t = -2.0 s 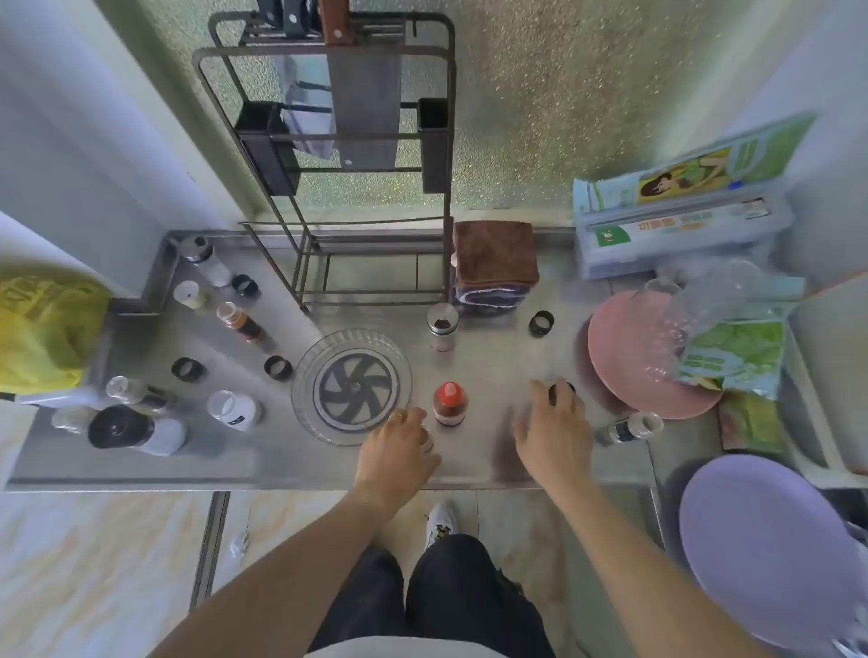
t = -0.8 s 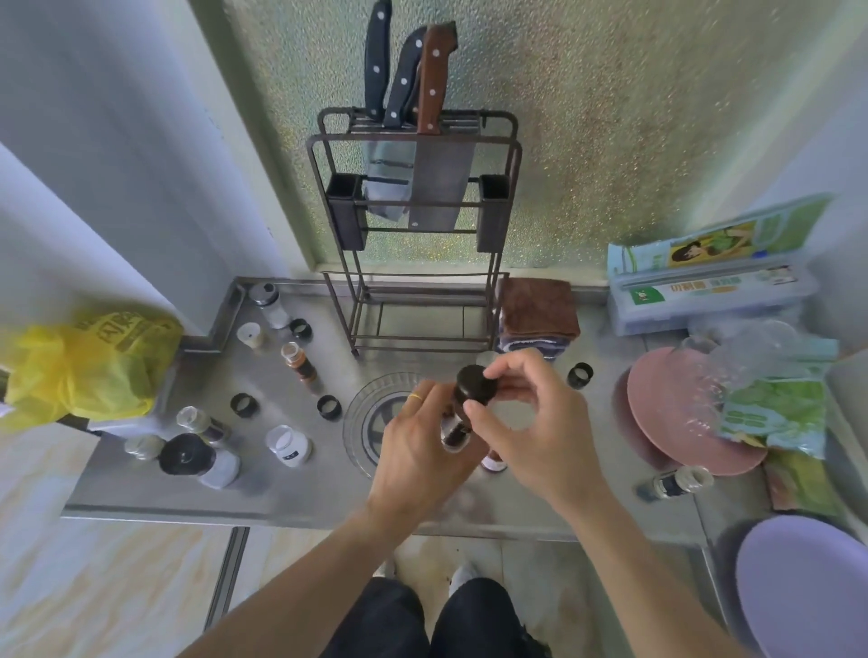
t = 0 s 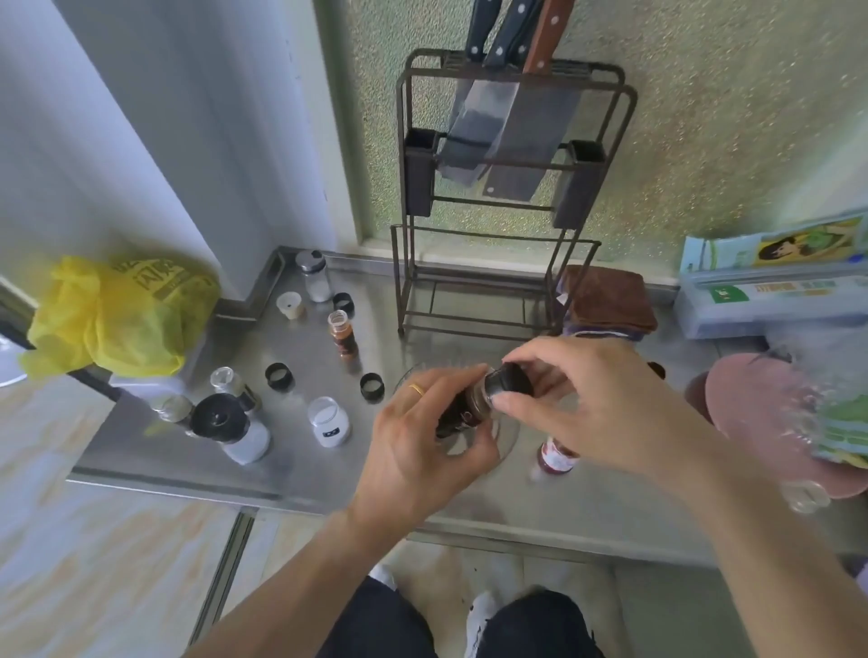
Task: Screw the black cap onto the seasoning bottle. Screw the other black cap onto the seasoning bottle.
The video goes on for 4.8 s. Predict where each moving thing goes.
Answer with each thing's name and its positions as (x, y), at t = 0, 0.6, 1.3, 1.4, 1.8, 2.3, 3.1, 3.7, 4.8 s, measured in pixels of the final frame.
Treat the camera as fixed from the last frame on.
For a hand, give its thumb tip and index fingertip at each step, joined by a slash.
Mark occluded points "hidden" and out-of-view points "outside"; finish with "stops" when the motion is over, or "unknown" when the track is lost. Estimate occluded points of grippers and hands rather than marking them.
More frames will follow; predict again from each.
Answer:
brown seasoning bottle with black label: (465, 408) (443, 443) (453, 529) (461, 528) (476, 517) (484, 510) (591, 515) (595, 469) hidden
black screw cap: (509, 385) (471, 437) (487, 530) (494, 523) (510, 509) (516, 507) (612, 500) (614, 449) (616, 492)
beige seasoning bottle with black label: (803, 497) (803, 497) (803, 497) (803, 497) (803, 497) (803, 497) (803, 497) (803, 497) (591, 498)
left hand: (482, 421)/(481, 371) (451, 465)/(451, 430) (468, 582)/(471, 537) (475, 582)/(482, 538) (492, 561)/(501, 527) (499, 550)/(505, 516) (590, 551)/(597, 514) (575, 521)/(572, 498) (593, 569)/(601, 532)
right hand: (498, 404)/(495, 361) (451, 468)/(444, 431) (457, 586)/(465, 527) (472, 569)/(480, 535) (495, 552)/(499, 500) (498, 544)/(515, 513) (580, 537)/(596, 524) (596, 498)/(620, 469) (566, 562)/(593, 550)

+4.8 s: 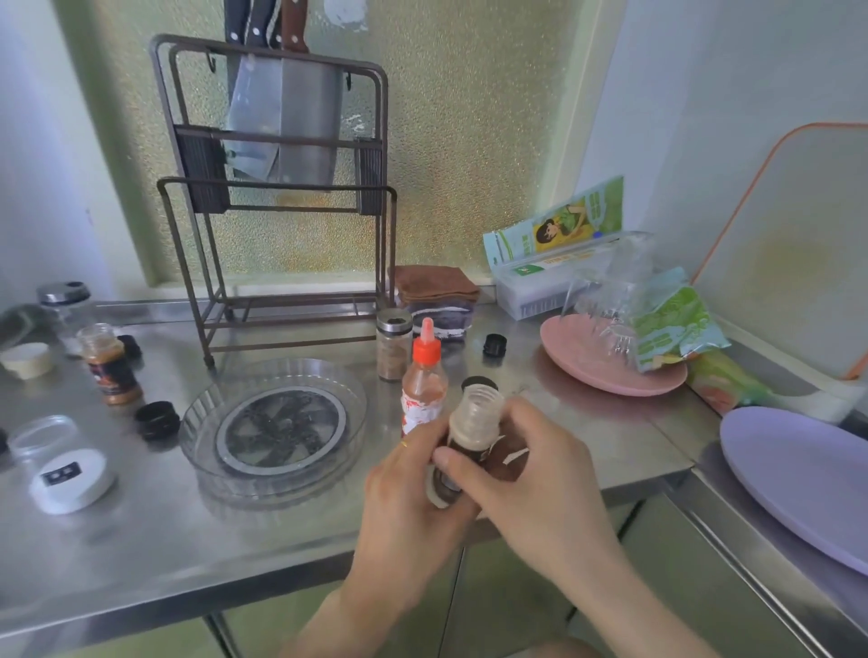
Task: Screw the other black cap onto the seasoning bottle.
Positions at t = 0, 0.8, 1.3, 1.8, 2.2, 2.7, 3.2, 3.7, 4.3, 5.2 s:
beige seasoning bottle with black label: (465, 441) (399, 429) (407, 433) (370, 455) (332, 447) (292, 445) (311, 441) (310, 444) (312, 449) (309, 451)
black screw cap: (494, 346) (487, 350) (511, 310) (385, 379) (332, 380) (315, 387) (312, 388) (307, 392) (314, 396) (300, 371)
left hand: (478, 483)/(472, 431) (432, 440)/(411, 426) (438, 446)/(414, 426) (403, 462)/(361, 438) (319, 434)/(367, 430) (315, 452)/(323, 406) (311, 438)/(337, 415) (307, 437)/(333, 413) (304, 433)/(333, 419) (284, 412)/(354, 412)
right hand: (434, 464)/(464, 438) (491, 355)/(481, 336) (497, 329)/(493, 283) (395, 401)/(399, 362) (344, 395)/(353, 364) (306, 401)/(342, 377) (308, 416)/(335, 382) (304, 415)/(332, 379) (324, 420)/(328, 385) (324, 371)/(320, 347)

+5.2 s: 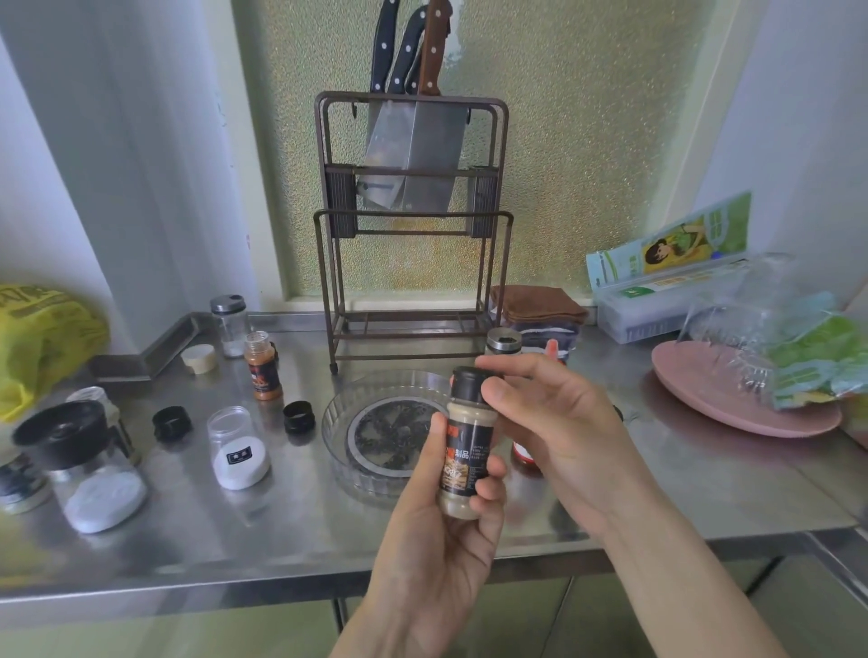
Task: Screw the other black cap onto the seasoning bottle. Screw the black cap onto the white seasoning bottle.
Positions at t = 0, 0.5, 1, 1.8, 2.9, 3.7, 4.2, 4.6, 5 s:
beige seasoning bottle with black label: (465, 459) (556, 416) (641, 443) (605, 455) hidden hidden hidden hidden hidden
black screw cap: (473, 385) (592, 347) (659, 404) (615, 417) hidden hidden hidden hidden hidden
white seasoning bottle with black label: (103, 418) (103, 418) (103, 418) (103, 418) (103, 418) (103, 418) (94, 402) (85, 388) (117, 291)
black screw cap: (298, 417) (298, 417) (298, 417) (298, 417) (282, 394) (66, 346) (60, 385) (48, 350) (81, 226)
left hand: (447, 421)/(497, 425) (490, 411)/(529, 411) (530, 461)/(538, 454) (289, 435)/(290, 429) (249, 447)/(208, 431) outside (57, 423)/(80, 388) (84, 379)/(74, 354) (117, 273)/(92, 214)
right hand: (487, 386)/(476, 364) (544, 390)/(583, 322) (631, 433)/(655, 390) (346, 415)/(353, 382) (287, 406)/(264, 378) (72, 367)/(57, 339) (82, 402)/(64, 382) (75, 368)/(59, 347) (101, 250)/(61, 212)

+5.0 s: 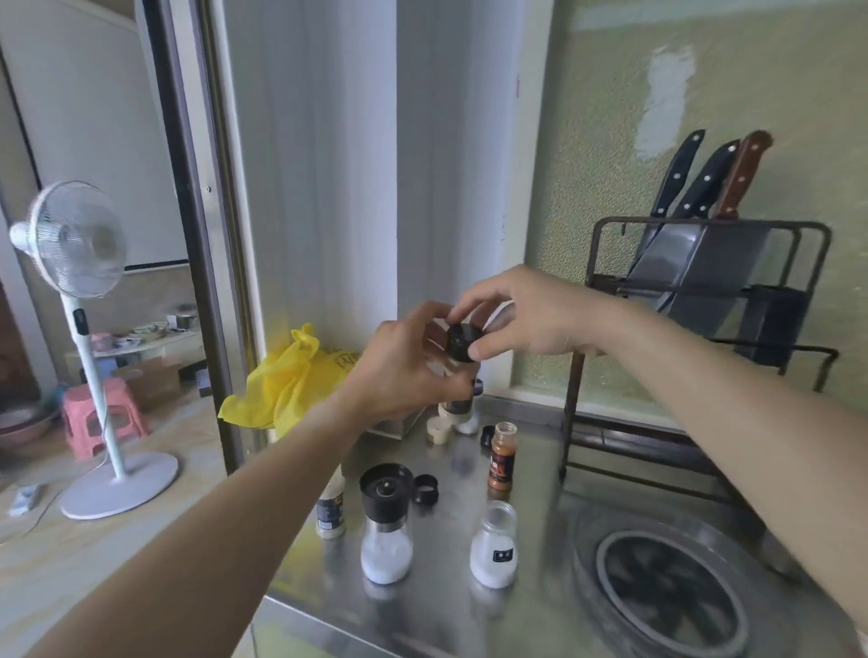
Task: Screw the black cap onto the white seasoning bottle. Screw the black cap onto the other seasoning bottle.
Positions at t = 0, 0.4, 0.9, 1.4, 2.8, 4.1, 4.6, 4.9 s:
white seasoning bottle with black label: (458, 387) (578, 536) (588, 609) (582, 614) (587, 627) stops
black screw cap: (464, 341) (590, 492) (603, 574) (590, 576) stops
pale seasoning bottle with black label: (330, 507) (330, 507) (330, 507) (330, 507) (330, 507) (310, 498) (471, 524) (525, 586)
black screw cap: (426, 490) (426, 490) (426, 490) (426, 490) (426, 490) (441, 422) (527, 456) (543, 517)
left hand: (470, 376)/(459, 327) (602, 533)/(577, 464) (615, 624)/(583, 555) (612, 627)/(584, 576) outside/(540, 575) (332, 502)/(305, 489) (491, 546)/(464, 517) (551, 598)/(520, 560)
right hand: (469, 359)/(448, 326) (592, 507)/(587, 478) (596, 592)/(599, 559) (577, 598)/(611, 571) (566, 596)/(547, 514) (428, 442)/(426, 421) (540, 484)/(512, 439) (560, 540)/(522, 502)

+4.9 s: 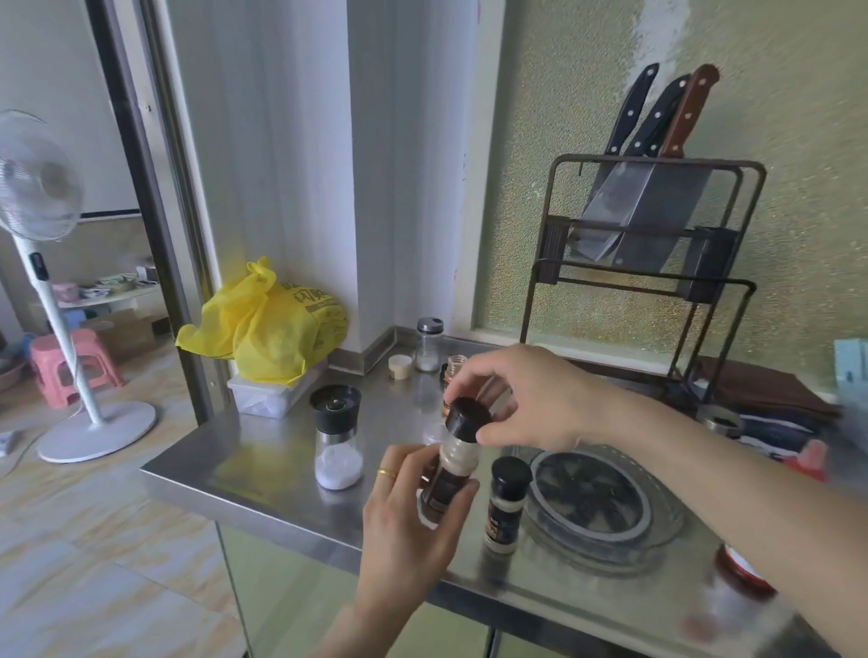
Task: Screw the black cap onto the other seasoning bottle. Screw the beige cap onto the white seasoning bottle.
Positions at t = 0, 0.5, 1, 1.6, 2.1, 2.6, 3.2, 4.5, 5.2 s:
pale seasoning bottle with black label: (449, 478) (441, 488) (445, 488) (439, 472) (439, 483) (440, 486) (440, 486) (494, 447) (493, 449)
black screw cap: (467, 418) (455, 441) (456, 444) (445, 436) (455, 443) (452, 443) (453, 444) (496, 410) (493, 420)
left hand: (473, 487)/(448, 458) (461, 483)/(443, 461) (465, 490)/(447, 465) (430, 473)/(446, 446) (449, 480)/(437, 444) (455, 483)/(437, 449) (456, 484)/(437, 452) (441, 470)/(422, 451) (459, 473)/(420, 426)
right hand: (479, 435)/(447, 404) (452, 457)/(444, 432) (443, 461)/(434, 432) (466, 440)/(421, 427) (422, 434)/(443, 429) (437, 441)/(451, 432) (420, 405)/(438, 418) (494, 418)/(498, 407) (441, 393)/(425, 377)

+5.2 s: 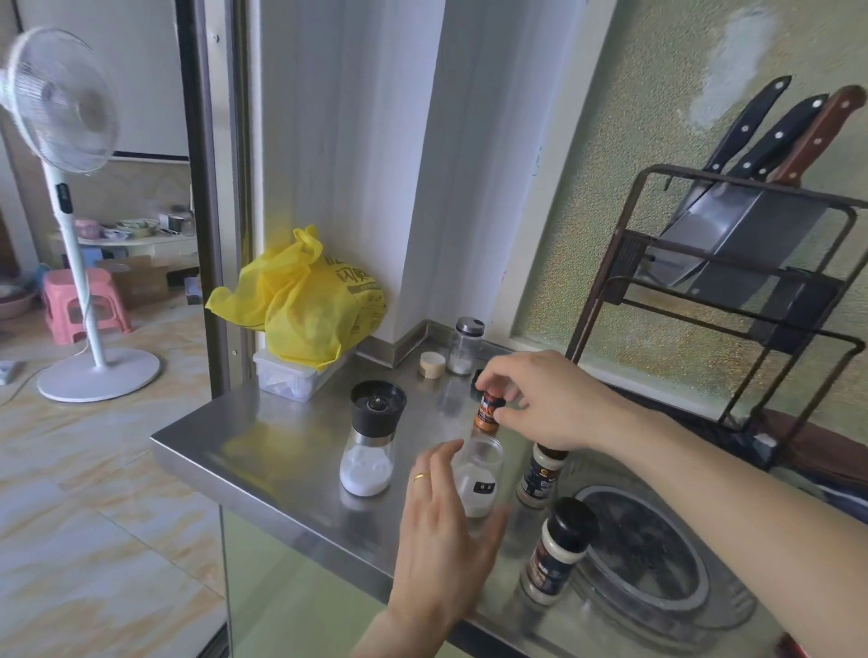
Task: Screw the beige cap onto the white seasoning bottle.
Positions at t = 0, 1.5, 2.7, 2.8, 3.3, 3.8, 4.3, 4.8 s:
clear jar of white seasoning: (476, 476) (455, 467) (473, 484) (466, 485) (458, 486) (456, 492) stops
beige screw cap: (431, 365) (472, 413) (492, 441) (484, 446) (480, 444) (481, 447) stops
left hand: (508, 505)/(469, 444) (476, 482)/(448, 439) (488, 488)/(479, 446) (490, 493)/(471, 443) (500, 478)/(475, 453) (500, 484)/(472, 449) (505, 489)/(473, 451) (497, 488)/(467, 454)
right hand: (498, 410)/(479, 388) (472, 432)/(454, 394) (500, 458)/(473, 423) (487, 461)/(471, 426) (504, 459)/(467, 430) (477, 468)/(478, 430) (484, 479)/(471, 433) (465, 475)/(470, 436)

